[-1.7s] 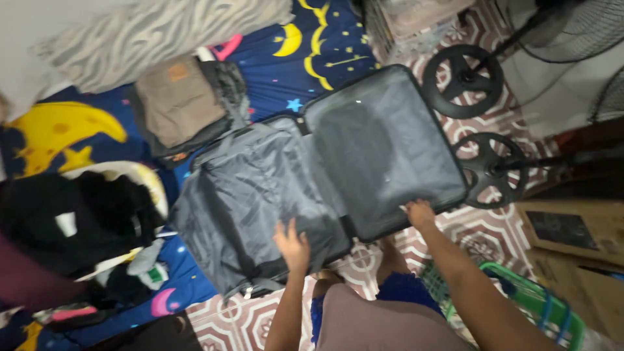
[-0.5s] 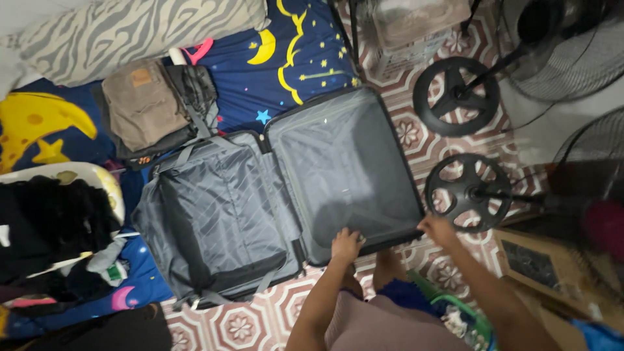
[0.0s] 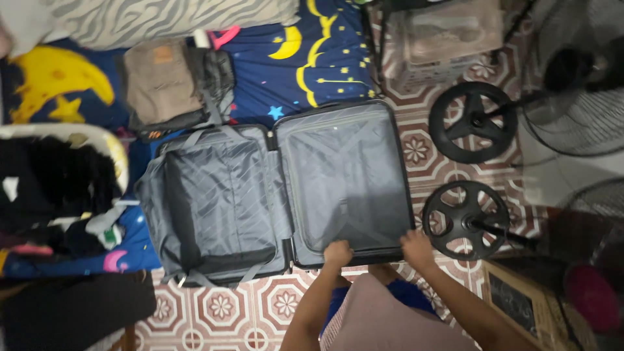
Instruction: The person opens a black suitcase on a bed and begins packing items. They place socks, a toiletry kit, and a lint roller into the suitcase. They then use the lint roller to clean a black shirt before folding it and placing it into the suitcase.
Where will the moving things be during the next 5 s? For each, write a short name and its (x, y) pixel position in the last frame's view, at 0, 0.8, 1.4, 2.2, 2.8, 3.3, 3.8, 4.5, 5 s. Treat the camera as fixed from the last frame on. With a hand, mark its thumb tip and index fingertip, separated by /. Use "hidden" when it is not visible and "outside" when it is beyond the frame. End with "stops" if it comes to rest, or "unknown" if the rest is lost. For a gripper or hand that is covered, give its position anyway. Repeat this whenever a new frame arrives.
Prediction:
black suitcase with gray lining: (283, 195) (288, 195) (269, 198) (285, 180) (277, 201) (280, 200) (284, 203) (284, 198) (288, 193)
left hand: (352, 249)/(347, 246) (295, 213)/(291, 208) (273, 135)/(272, 140) (376, 115)/(375, 113) (351, 186)/(348, 187) (344, 217)/(344, 214) (358, 227)/(348, 231) (357, 220)/(350, 224) (367, 258)/(364, 249)
right hand: (397, 248)/(399, 242) (331, 233)/(322, 221) (363, 192)/(364, 197) (504, 220)/(500, 218) (357, 201)/(358, 195) (345, 223)/(342, 223) (349, 217)/(348, 224) (348, 198)/(344, 200) (344, 95)/(344, 93)

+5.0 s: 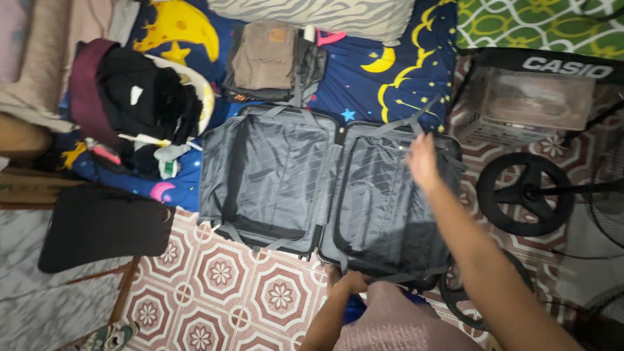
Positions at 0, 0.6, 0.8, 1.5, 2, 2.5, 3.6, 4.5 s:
black suitcase with gray lining: (330, 195) (326, 181) stops
folded black socks: hidden hidden hidden hidden (120, 121) (134, 124) (155, 219) (190, 258)
left hand: (372, 288)/(371, 279) (305, 273)/(305, 271) (253, 260)/(259, 252) (136, 209)/(140, 201) (124, 146)/(113, 136) (144, 134)/(135, 128) (150, 150)/(153, 162) (197, 230)/(215, 222)
right hand: (422, 134)/(421, 133) (297, 222)/(300, 209) (248, 223)/(250, 211) (163, 174)/(172, 173) (165, 156)/(169, 148) (161, 159)/(170, 152) (170, 226)/(191, 218) (227, 257)/(236, 246)

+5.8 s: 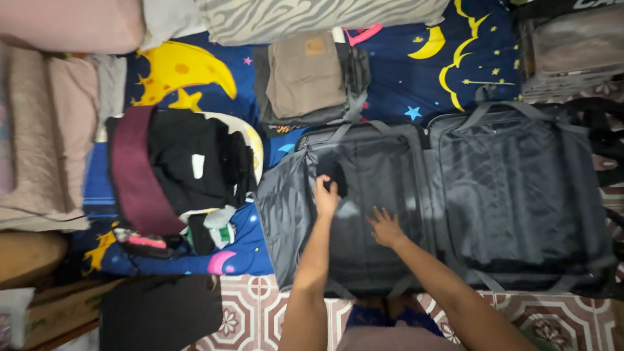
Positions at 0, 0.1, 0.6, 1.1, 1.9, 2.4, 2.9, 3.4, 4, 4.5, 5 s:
folded black socks: (332, 178) (321, 165) (315, 159) stops
black socks with green band: (200, 234) (200, 234) (200, 234) (200, 234) (203, 221) (249, 238) (318, 187) (312, 195) hidden hidden (319, 194)
gray socks with green lettering: (221, 234) (221, 234) (221, 234) (221, 234) (219, 226) (285, 217) (374, 197) (342, 178) (318, 175) (317, 167) (311, 173)
folded gray socks: (219, 216) (219, 216) (219, 216) (219, 216) (220, 210) (276, 234) (354, 211) (341, 203) (344, 173) (337, 170) (333, 160)
left hand: (335, 185)/(328, 179) (328, 175)/(326, 167) (334, 209)/(322, 189) (231, 255)/(211, 249) (210, 228)/(211, 231) (258, 252)/(254, 244) (327, 199)/(304, 192) (344, 194)/(326, 183) (317, 177)/(308, 162) (321, 177)/(318, 162) (324, 211)/(325, 203)
right hand: (373, 235)/(368, 216) (372, 240)/(366, 220) (356, 226)/(353, 213) (252, 236)/(249, 225) (213, 216)/(227, 216) (282, 235)/(281, 230) (362, 208)/(363, 203) (342, 190)/(339, 190) (339, 180)/(353, 169) (338, 176)/(343, 161) (325, 179)/(339, 163)

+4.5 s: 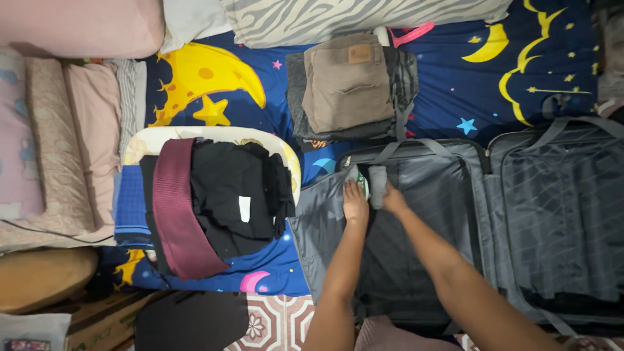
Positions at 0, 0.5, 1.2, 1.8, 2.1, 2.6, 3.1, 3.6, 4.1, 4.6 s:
black socks with green band: hidden (357, 211) (378, 197) (365, 175) (366, 180) (368, 172) (370, 173) (376, 168) stops
gray socks with green lettering: (357, 183) (350, 189) (350, 189) (346, 184) (348, 184) (349, 172) (352, 172) stops
folded gray socks: (378, 185) (374, 175) (373, 171) (380, 171) (382, 171) (388, 162) (392, 162) stops
gray socks with green trim: (210, 223) (210, 223) (210, 223) (210, 223) (210, 223) (210, 223) (210, 223) (210, 223) (210, 223) (213, 208)
black toiletry pouch with clear window: (165, 256) (165, 256) (165, 256) (165, 256) (165, 256) (165, 256) (165, 256) (165, 256) (165, 256) (166, 226)
left hand: (361, 193)/(357, 177) (363, 230)/(364, 221) (376, 225)/(377, 211) (368, 186)/(359, 174) (374, 206)/(366, 181) (357, 186)/(352, 169) (359, 184)/(355, 167) (319, 249)/(307, 227) (216, 258)/(204, 256) (186, 247)/(185, 249)
right hand: (379, 192)/(384, 174) (365, 195)/(380, 177) (383, 183)/(373, 166) (369, 182)/(369, 178) (376, 185)/(373, 172) (377, 180)/(384, 159) (374, 180)/(389, 159) (328, 239)/(326, 225) (232, 236)/(238, 228) (205, 206)/(220, 196)

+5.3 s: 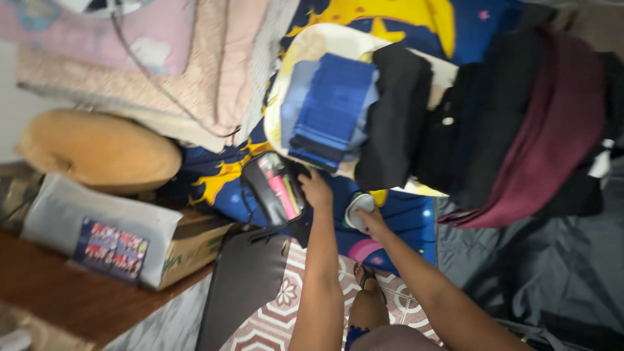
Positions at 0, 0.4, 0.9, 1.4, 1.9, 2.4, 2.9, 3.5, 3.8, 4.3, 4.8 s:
gray socks with green trim: (359, 210) (387, 217) (533, 248) (598, 252) (555, 216) (557, 214) (577, 214) stops
black socks with green and white trim: (301, 174) (338, 192) (466, 245) (539, 204) (536, 203) (544, 203) stops
gray socks with green lettering: hidden hidden hidden hidden hidden hidden hidden hidden (331, 167) (451, 223) (580, 257)
black toiletry pouch with clear window: (275, 190) (275, 190) (275, 190) (275, 190) (275, 190) (275, 190) (275, 190) (286, 177) (285, 192) stops
left hand: (320, 177)/(309, 164) (347, 196)/(347, 198) (456, 243)/(456, 242) (543, 216)/(534, 208) (539, 230)/(529, 208) (559, 249)/(551, 225) (376, 212)/(376, 204) (324, 200)/(312, 189) (322, 201)/(321, 192) (466, 247)/(447, 232) (575, 259)/(566, 235)
right hand: (355, 210)/(364, 200) (382, 212)/(377, 207) (535, 250)/(523, 236) (595, 246)/(588, 238) (554, 211)/(545, 207) (557, 215)/(544, 220) (408, 223)/(408, 211) (331, 164)/(339, 147) (339, 173)/(341, 153) (460, 250)/(473, 234) (572, 278)/(594, 268)

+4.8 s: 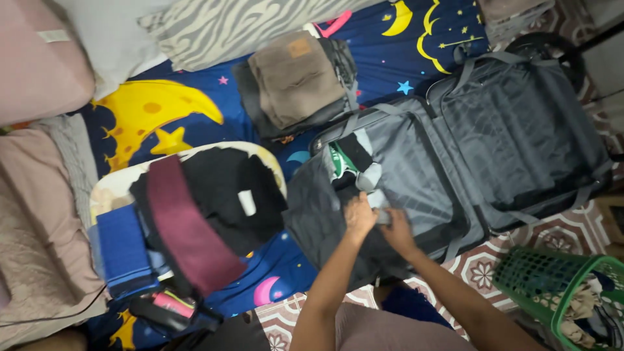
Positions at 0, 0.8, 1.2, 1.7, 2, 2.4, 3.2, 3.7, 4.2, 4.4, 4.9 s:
gray socks with green lettering: (377, 205) (349, 197) stops
black toiletry pouch with clear window: (168, 308) (168, 308) (168, 308) (168, 308) (168, 308) (168, 308) (168, 308) (166, 304) (184, 314) (208, 319) (318, 307)
left hand: (375, 208)/(363, 194) (354, 212)/(345, 205) (361, 216)/(358, 205) (292, 263)/(291, 256) (263, 281)/(265, 277) (263, 280)/(268, 270) (213, 295)/(209, 290) (162, 322)/(157, 328) (164, 323)/(170, 323) (179, 327)/(187, 324) (297, 326)/(314, 321)
right hand: (382, 223)/(386, 208) (369, 191)/(372, 174) (365, 193)/(360, 189) (289, 254)/(283, 252) (263, 268)/(254, 267) (269, 280)/(256, 266) (242, 287)/(231, 281) (174, 310)/(179, 289) (180, 321)/(193, 308) (203, 322)/(217, 315) (328, 325)/(333, 318)

